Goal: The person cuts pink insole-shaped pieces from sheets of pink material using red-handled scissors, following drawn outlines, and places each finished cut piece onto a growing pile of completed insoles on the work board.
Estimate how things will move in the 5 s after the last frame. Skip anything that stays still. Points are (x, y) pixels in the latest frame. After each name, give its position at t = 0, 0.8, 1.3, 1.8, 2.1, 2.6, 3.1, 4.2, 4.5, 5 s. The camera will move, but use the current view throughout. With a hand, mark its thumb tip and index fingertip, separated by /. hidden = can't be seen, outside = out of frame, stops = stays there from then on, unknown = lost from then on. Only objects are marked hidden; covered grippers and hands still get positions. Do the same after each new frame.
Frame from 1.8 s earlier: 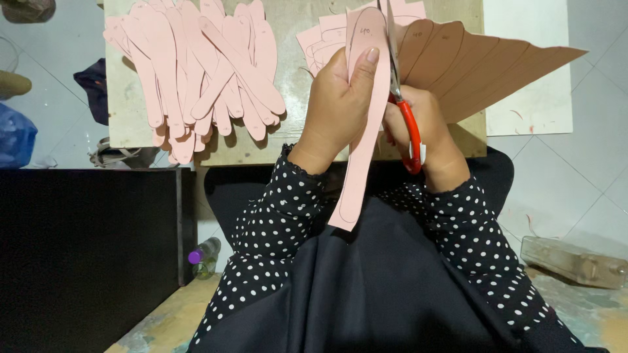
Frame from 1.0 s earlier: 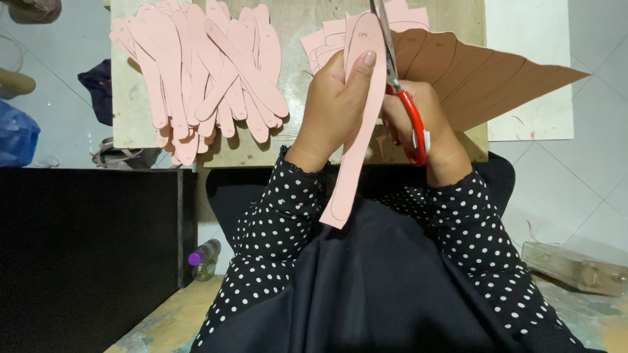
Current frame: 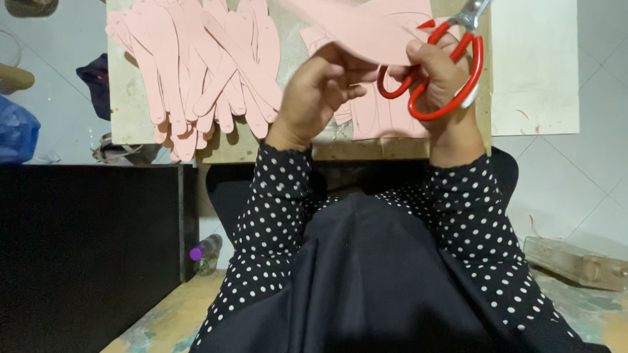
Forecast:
red-handled scissors: (453, 39) (383, 104) (387, 100) (385, 104) (384, 105) (384, 107) (383, 108) (370, 116) (376, 113) (378, 114)
pink insole piece: (348, 24) (347, 20) (351, 21) (345, 23) (340, 20) (345, 24) (342, 25) (338, 37) (347, 29) (353, 33)
left hand: (346, 65)/(365, 50) (354, 44)/(356, 53) (363, 48)/(365, 56) (356, 47)/(358, 55) (350, 46)/(354, 52) (358, 51)/(358, 45) (354, 53)/(354, 48) (329, 37)/(329, 40) (344, 41)/(347, 46) (352, 47)/(356, 51)
right hand: (419, 44)/(410, 43) (354, 118)/(359, 104) (367, 106)/(362, 106) (366, 110)/(366, 119) (367, 112)/(367, 122) (364, 119)/(363, 119) (367, 117)/(371, 131) (355, 127)/(358, 141) (362, 125)/(356, 132) (363, 127)/(356, 134)

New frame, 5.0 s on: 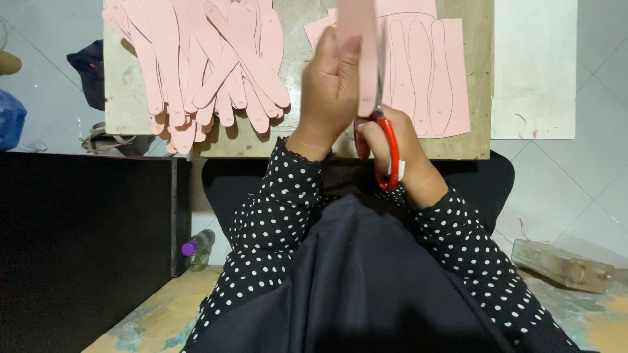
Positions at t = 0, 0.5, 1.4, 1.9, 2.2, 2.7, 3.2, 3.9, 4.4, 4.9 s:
red-handled scissors: (380, 113) (383, 110) (377, 119) (377, 116) (388, 120) (387, 124) (395, 125) (403, 159) (387, 61) (375, 50)
pink insole piece: (359, 29) (362, 31) (351, 57) (350, 57) (366, 64) (366, 64) (375, 69) (369, 84) stops
left hand: (358, 44)/(361, 48) (361, 47)/(360, 51) (338, 36)/(342, 54) (337, 33)/(339, 50) (353, 41)/(355, 55) (355, 45)/(357, 61) (363, 51)/(362, 70) (351, 45)/(352, 61) (363, 49)/(362, 62) (358, 48)/(359, 64)
right hand: (365, 126)/(357, 132) (371, 123)/(366, 134) (360, 126)/(356, 135) (360, 122)/(357, 135) (363, 123)/(358, 126) (360, 125)/(360, 132) (366, 119)/(363, 123) (370, 129)/(368, 138) (367, 127)/(364, 129) (370, 122)/(370, 135)

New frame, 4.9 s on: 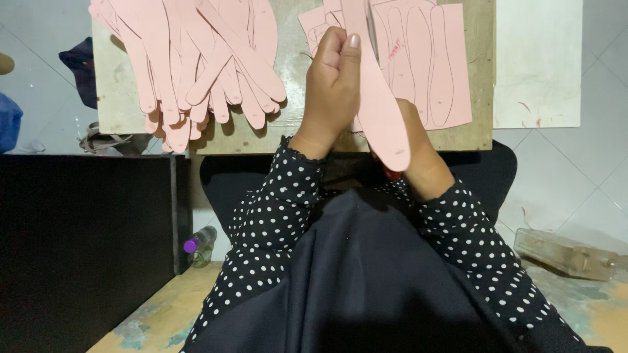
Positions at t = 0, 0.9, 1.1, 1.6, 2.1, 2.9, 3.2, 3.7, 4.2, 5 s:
red-handled scissors: (373, 39) (360, 50) (375, 50) (372, 50) (380, 49) (380, 53) (385, 98) (387, 94) (406, 74) (384, 85)
pink insole piece: (371, 75) (362, 86) (373, 93) (372, 95) (379, 96) (382, 113) (376, 120) (372, 128) (384, 97) (321, 90)
thin pink offcut strip: hidden hidden hidden hidden (414, 27) (418, 26) (418, 23) (438, 44) (450, 65) (401, 70)
left hand: (354, 38)/(356, 54) (339, 34)/(347, 51) (355, 38)/(356, 58) (357, 45)/(367, 56) (366, 44)/(370, 59) (362, 39)/(366, 60) (364, 46)/(377, 54) (369, 48)/(378, 61) (379, 62)/(391, 52) (361, 51)/(374, 48)
right hand: (369, 114)/(369, 127) (361, 126)/(366, 142) (360, 120)/(361, 133) (359, 114)/(359, 117) (361, 117)/(364, 120) (365, 100)/(363, 115) (362, 108)/(363, 106) (374, 102)/(370, 108) (385, 70)/(388, 79) (371, 91)/(365, 99)

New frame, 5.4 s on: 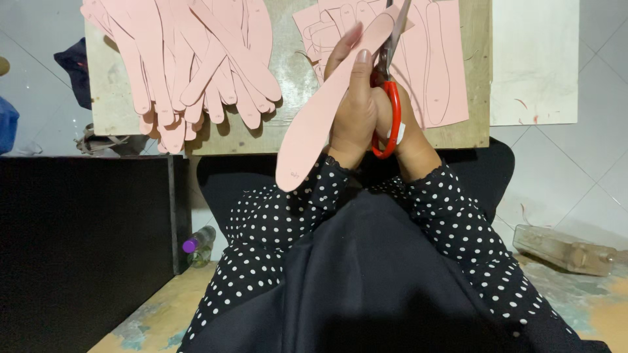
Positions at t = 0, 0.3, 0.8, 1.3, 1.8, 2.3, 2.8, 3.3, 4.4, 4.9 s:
red-handled scissors: (385, 78) (387, 77) (386, 80) (385, 82) (382, 85) (373, 92) (378, 93) (371, 96) (422, 80) (419, 84)
pink insole piece: (330, 98) (331, 100) (331, 106) (310, 99) (285, 80) (271, 62) (266, 57) (245, 17) (208, 49) hidden
thin pink offcut strip: (410, 88) (416, 88) (414, 83) (399, 67) hidden hidden hidden hidden (330, 44) (330, 44)
left hand: (362, 54)/(362, 33) (372, 61)/(364, 50) (369, 66)/(359, 51) (354, 64)/(349, 52) (338, 53)/(330, 37) (347, 49)/(354, 44) (344, 47)/(351, 43) (323, 37)/(330, 35) (231, 45)/(209, 34) (340, 45)/outside
right hand: (364, 83)/(351, 78) (360, 86)/(354, 97) (364, 87)/(364, 87) (374, 95)/(369, 101) (370, 99)/(368, 112) (360, 106)/(354, 111) (362, 104)/(361, 110) (359, 108)/(359, 121) (405, 67)/(398, 82) (401, 69)/(396, 85)

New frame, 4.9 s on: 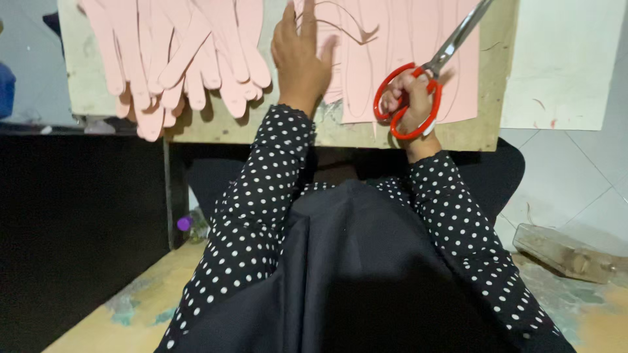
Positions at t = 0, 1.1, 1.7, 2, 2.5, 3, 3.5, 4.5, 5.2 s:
red-handled scissors: (426, 75) (426, 70) (427, 71) (423, 74) (491, 61) (521, 96) (395, 93) (400, 94) (391, 105)
pink sheet with drawn outlines: (407, 49) (407, 49) (407, 49) (411, 50) (401, 25) (504, 31) (339, 19) (382, 24) (414, 33)
left hand: (343, 23)/outside (570, 164)/outside (363, 48)/(318, 19) (370, 50)/(335, 35) outside (384, 41)/(385, 1) outside (350, 10)/(348, 10) (357, 21)/(350, 21)
right hand: (407, 56)/(400, 75) (402, 44)/(400, 64) (403, 47)/(399, 67) (402, 45)/(397, 64) (459, 31)/(458, 45) (502, 42)/(489, 57) (359, 112)/(369, 97) (375, 95)/(377, 106) (372, 117)/(365, 122)

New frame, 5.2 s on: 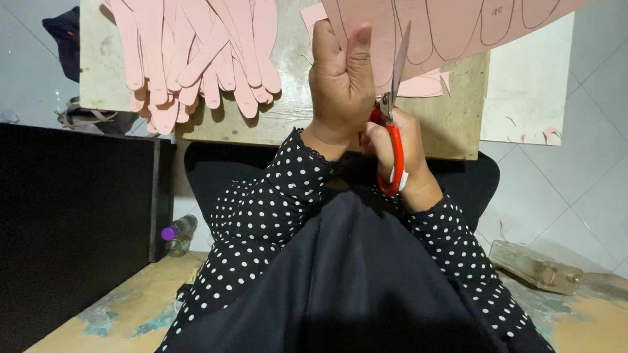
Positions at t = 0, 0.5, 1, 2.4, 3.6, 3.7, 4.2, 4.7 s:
red-handled scissors: (388, 116) (391, 112) (392, 111) (379, 113) (391, 106) (391, 105) (376, 102) (378, 107)
pink sheet with drawn outlines: (442, 29) (451, 30) (448, 31) (441, 50) (458, 45) (458, 44) (407, 44) (420, 48)
left hand: (367, 38)/(359, 38) (373, 39)/(365, 25) (370, 40)/(361, 33) (363, 33)/(353, 48) (378, 45)/(369, 42) (378, 41)/(371, 35) (365, 41)/(350, 44) (368, 56)/(353, 44)
right hand: (370, 125)/(364, 131) (375, 122)/(369, 129) (377, 116)/(370, 129) (364, 127)/(351, 124) (377, 118)/(365, 131) (378, 115)/(367, 131) (369, 120)/(352, 132) (374, 130)/(351, 131)

